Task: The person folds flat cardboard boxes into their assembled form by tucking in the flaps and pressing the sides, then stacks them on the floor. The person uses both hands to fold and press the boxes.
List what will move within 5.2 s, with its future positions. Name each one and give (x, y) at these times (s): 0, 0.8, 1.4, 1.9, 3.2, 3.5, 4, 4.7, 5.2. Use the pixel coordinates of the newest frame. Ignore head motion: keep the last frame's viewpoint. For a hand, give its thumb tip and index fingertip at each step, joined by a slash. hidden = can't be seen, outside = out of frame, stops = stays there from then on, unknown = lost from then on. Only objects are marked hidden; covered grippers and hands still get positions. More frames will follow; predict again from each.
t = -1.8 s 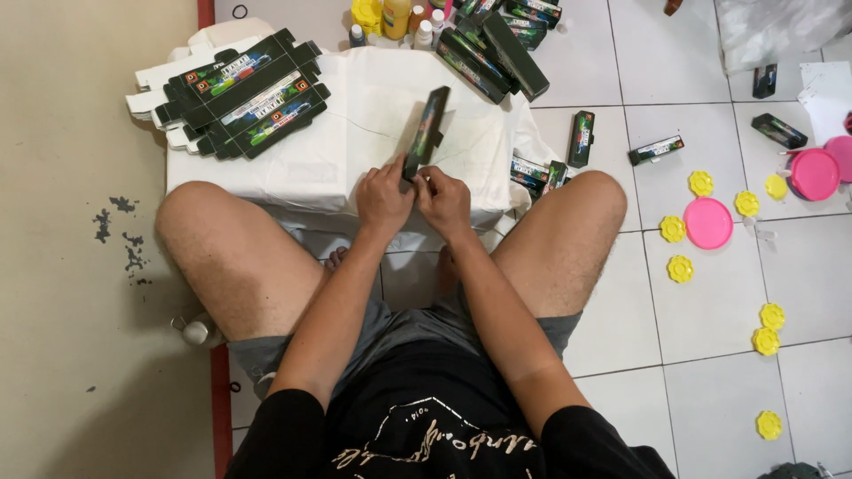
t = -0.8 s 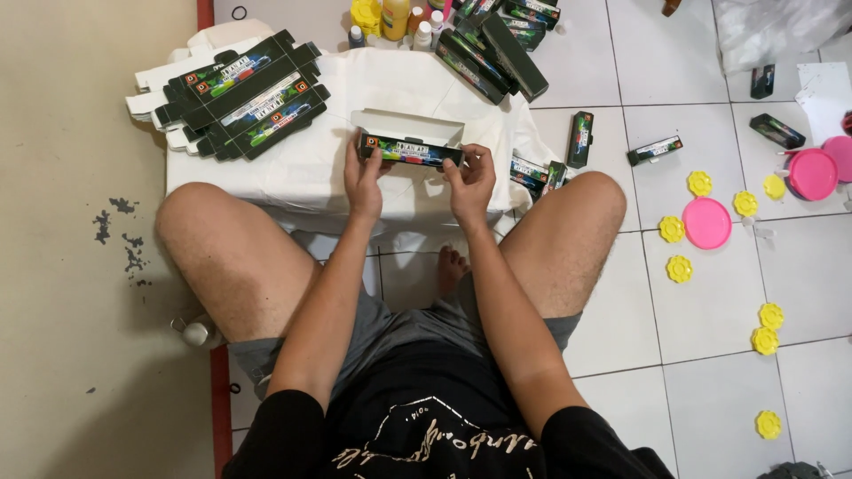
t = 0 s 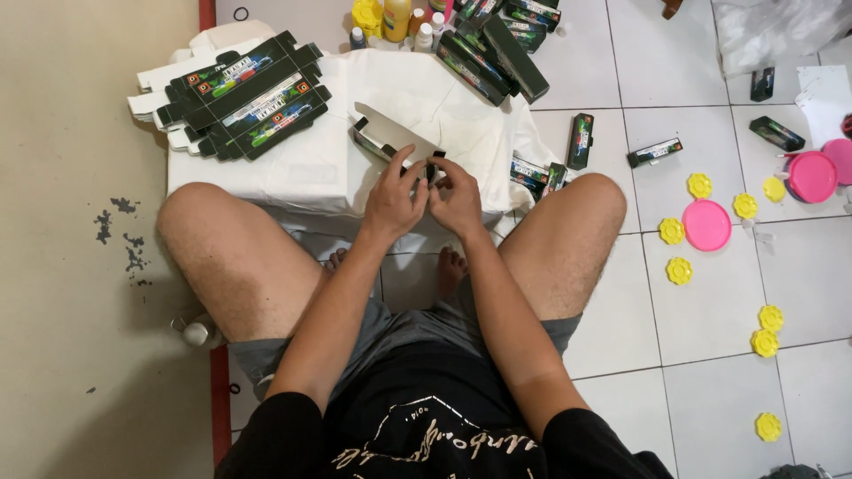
left hand: (424, 180)/(424, 166) (411, 166)/(417, 167) (413, 165)/(413, 165) (411, 160)/(414, 164) (405, 160)/(409, 168) (407, 159)/(408, 164) (408, 160)/(408, 164) (413, 165)/(413, 167) (415, 166)/(413, 168)
right hand: (434, 190)/(428, 159) (429, 188)/(425, 164) (435, 186)/(417, 188) (421, 180)/(428, 169) (421, 182)/(426, 174) (420, 185)/(421, 186) stops

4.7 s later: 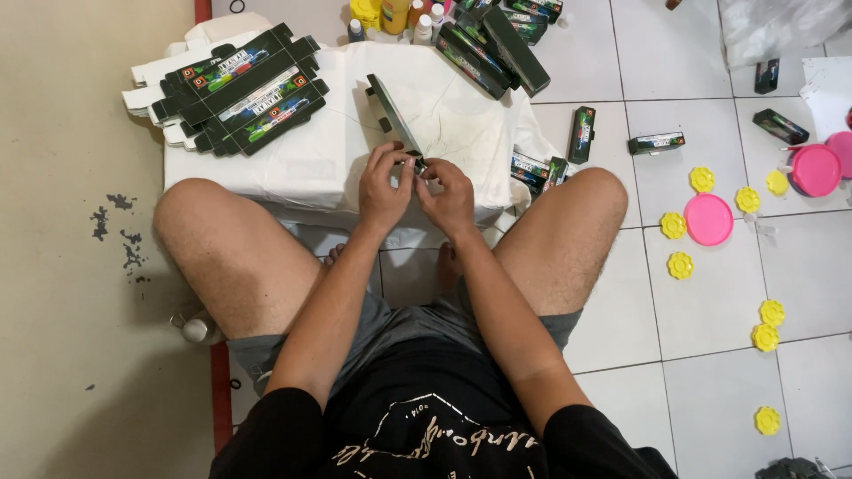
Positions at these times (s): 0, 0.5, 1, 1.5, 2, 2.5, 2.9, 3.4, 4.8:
dark green printed cardboard box: (394, 124) (395, 123) (395, 125) (398, 122) (418, 123) stops
left hand: (412, 161)/(411, 163) (414, 161)/(412, 164) (412, 161)/(411, 164) (408, 168)/(417, 167) (416, 176)/(412, 161) (414, 181)/(408, 167) (410, 181)/(408, 178) (423, 180)/(413, 179) (420, 176)/(422, 165)
right hand: (417, 176)/(423, 179) (417, 178)/(417, 178) (420, 179)/(419, 180) (421, 180)/(428, 168) (427, 176)/(429, 162) (422, 179)/(427, 171) (414, 170)/(443, 152) (446, 167)/(441, 155) (436, 169)/(436, 169)

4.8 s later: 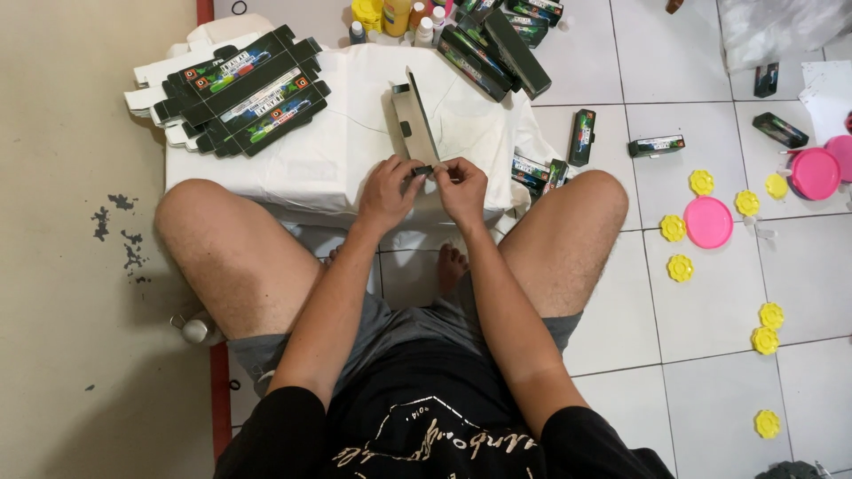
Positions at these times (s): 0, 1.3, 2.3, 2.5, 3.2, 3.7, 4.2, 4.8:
dark green printed cardboard box: (415, 125) (417, 126) (405, 149) (405, 153) (416, 166) (416, 167) (415, 154) (413, 163)
left hand: (421, 177)/(423, 166) (414, 175)/(413, 178) (362, 144)/(354, 127) (362, 150)/(349, 134) (373, 168)/(363, 134) (357, 156)/(368, 151) (366, 143)/(371, 134) (379, 157)/(375, 152)
right hand: (437, 170)/(437, 170) (431, 183)/(429, 178) (445, 175)/(446, 152) (448, 175)/(447, 150) (460, 171)/(470, 149) (473, 166)/(462, 157) (460, 157)/(465, 161) (457, 156)/(464, 146)

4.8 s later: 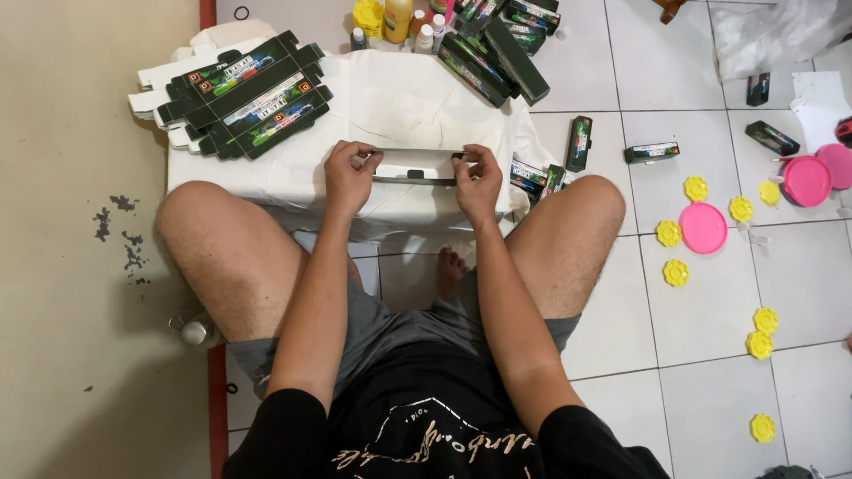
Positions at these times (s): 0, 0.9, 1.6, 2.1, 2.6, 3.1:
left hand: (380, 159)/(376, 154) (374, 154)/(377, 140) (380, 161)/(390, 160) (394, 168)/(396, 160) (392, 162)/(395, 162) (387, 164)/(405, 165)
right hand: (457, 159)/(465, 149) (465, 158)/(466, 140) (453, 161)/(457, 164) (444, 171)/(448, 161) (446, 166)/(442, 163) (449, 168)/(441, 165)

